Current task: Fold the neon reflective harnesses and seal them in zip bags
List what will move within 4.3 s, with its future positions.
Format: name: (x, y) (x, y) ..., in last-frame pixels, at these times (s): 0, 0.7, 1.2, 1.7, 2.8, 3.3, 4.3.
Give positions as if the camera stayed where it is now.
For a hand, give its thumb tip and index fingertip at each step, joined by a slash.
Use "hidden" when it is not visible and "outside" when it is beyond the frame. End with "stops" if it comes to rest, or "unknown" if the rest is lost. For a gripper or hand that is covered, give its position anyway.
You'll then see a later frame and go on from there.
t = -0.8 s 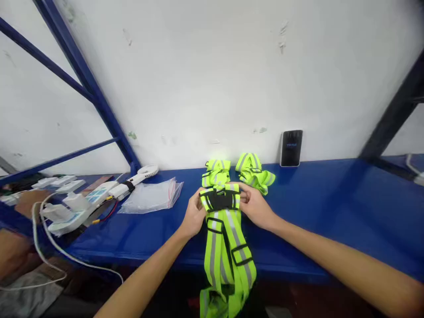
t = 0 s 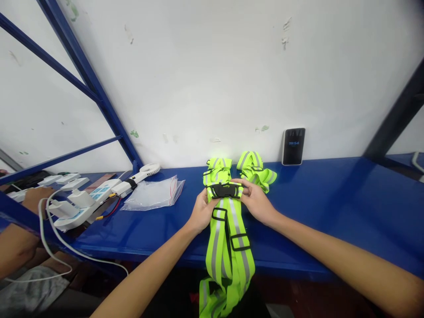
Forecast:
left hand: (222, 196)/(221, 188) (228, 201)/(221, 189) (223, 199)/(218, 189) (218, 193)/(221, 192) (227, 198)/(226, 191) (225, 199)/(222, 194) (225, 200)/(232, 204)
right hand: (232, 195)/(229, 183) (235, 198)/(234, 187) (229, 203)/(228, 186) (229, 197)/(230, 181) (235, 193)/(235, 184) (230, 207)/(231, 203) (234, 200)/(233, 175)

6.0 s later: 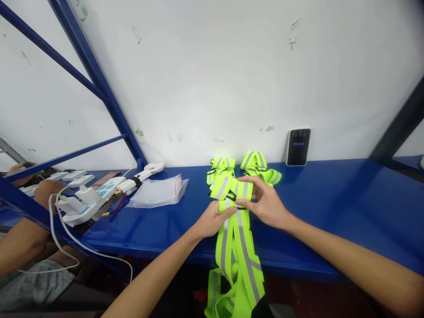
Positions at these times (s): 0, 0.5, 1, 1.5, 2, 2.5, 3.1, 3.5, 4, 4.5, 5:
left hand: (237, 209)/(240, 211) (238, 209)/(239, 209) (237, 208)/(240, 201) (237, 208)/(236, 194) (237, 209)/(235, 196) (236, 209)/(232, 194) (236, 213)/(231, 202) (237, 218)/(232, 197) (239, 213)/(242, 198) (231, 202)/(236, 203) (238, 207)/(238, 202)
right hand: (238, 202)/(237, 182) (240, 194)/(239, 175) (240, 195)/(239, 178) (242, 199)/(237, 189) (242, 204)/(226, 201) (244, 202)/(225, 197) (236, 221)/(228, 183) (239, 220)/(228, 189) (240, 202)/(235, 178) (237, 197)/(236, 177) (237, 198)/(236, 178)

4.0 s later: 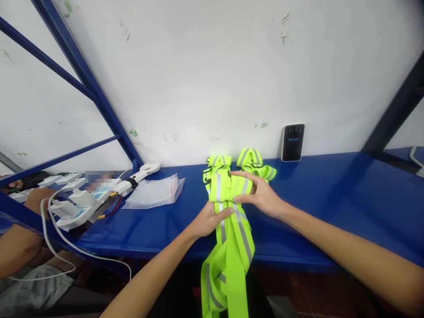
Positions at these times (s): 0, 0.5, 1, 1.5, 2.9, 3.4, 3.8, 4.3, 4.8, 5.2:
neon reflective harness with black buckle: (229, 230) (226, 229) (224, 229) (224, 231) (222, 234) (228, 229) (225, 220) (222, 221) (222, 218) (219, 218)
left hand: (234, 210)/(237, 195) (227, 199)/(232, 200) (233, 205)/(234, 199) (233, 204)/(238, 197) (220, 198)/(227, 188) (224, 205)/(225, 188) (222, 198)/(220, 186) (222, 201)/(219, 185) (226, 205)/(221, 186) (219, 196)/(220, 190)
right hand: (234, 199)/(230, 175) (232, 195)/(231, 175) (232, 196)/(230, 176) (235, 195)/(233, 170) (234, 205)/(222, 188) (237, 203)/(228, 177) (238, 201)/(232, 174) (233, 207)/(226, 190) (232, 201)/(225, 185) (234, 207)/(222, 189)

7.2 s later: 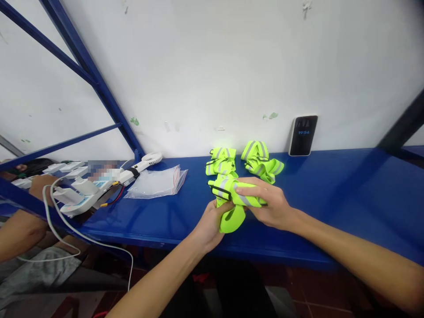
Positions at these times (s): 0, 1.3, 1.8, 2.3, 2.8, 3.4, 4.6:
clear zip bag with red seal: (156, 183) (156, 183) (156, 183) (156, 183) (153, 186) (185, 195) (187, 213)
left hand: (238, 202)/(239, 200) (229, 200)/(225, 184) (232, 202)/(227, 186) (221, 195)/(221, 186) (178, 189)/(172, 179) (179, 214)/(180, 209) (223, 214)/(224, 211)
right hand: (245, 203)/(235, 194) (244, 187)/(240, 183) (239, 190)/(229, 190) (226, 191)/(224, 193) (225, 188)/(229, 193) (228, 191)/(230, 191) (233, 190)/(232, 191)

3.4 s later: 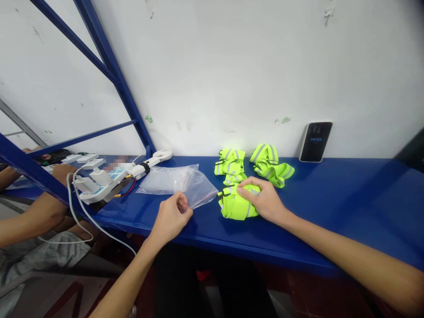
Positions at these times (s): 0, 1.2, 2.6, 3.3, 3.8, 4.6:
neon reflective harness with black buckle: (238, 202) (243, 202) (236, 199) (227, 198) (219, 197) (221, 216)
clear zip bag with red seal: (195, 190) (200, 206) (206, 195) (214, 196) (219, 199) (231, 214)
left hand: (189, 208)/(190, 203) (232, 211)/(233, 209) (228, 211)/(236, 189) (236, 208)/(236, 185) (242, 212)/(243, 191) (245, 194)/(249, 188)
right hand: (238, 189)/(239, 190) (243, 189)/(242, 190) (240, 194)/(239, 184) (240, 201)/(234, 192) (238, 204)/(238, 195) (249, 195)/(240, 208)

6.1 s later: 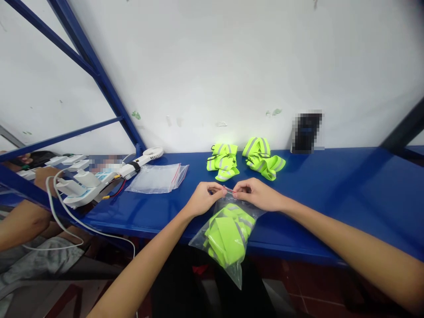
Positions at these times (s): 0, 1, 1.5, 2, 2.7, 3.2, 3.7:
neon reflective harness with black buckle: (229, 233) (230, 234) (231, 239) (177, 174) (175, 150) (183, 151) (183, 151)
clear zip bag with red seal: (229, 231) (229, 231) (231, 235) (183, 170) (177, 148) (186, 151) (186, 151)
bunched neon reflective harness: (223, 165) (223, 165) (223, 165) (223, 165) (223, 165) (224, 167) (228, 185)
left hand: (228, 191)/(227, 194) (223, 191)/(223, 196) (224, 193)/(225, 199) (212, 183)/(215, 196) (205, 181)/(209, 192) (193, 173)/(199, 169) (219, 175)/(219, 153)
right hand: (233, 195)/(235, 200) (231, 195)/(239, 198) (265, 216)/(282, 220) (208, 144)/(211, 148) (186, 145)/(187, 151) (225, 165)/(219, 162) (233, 180)/(224, 166)

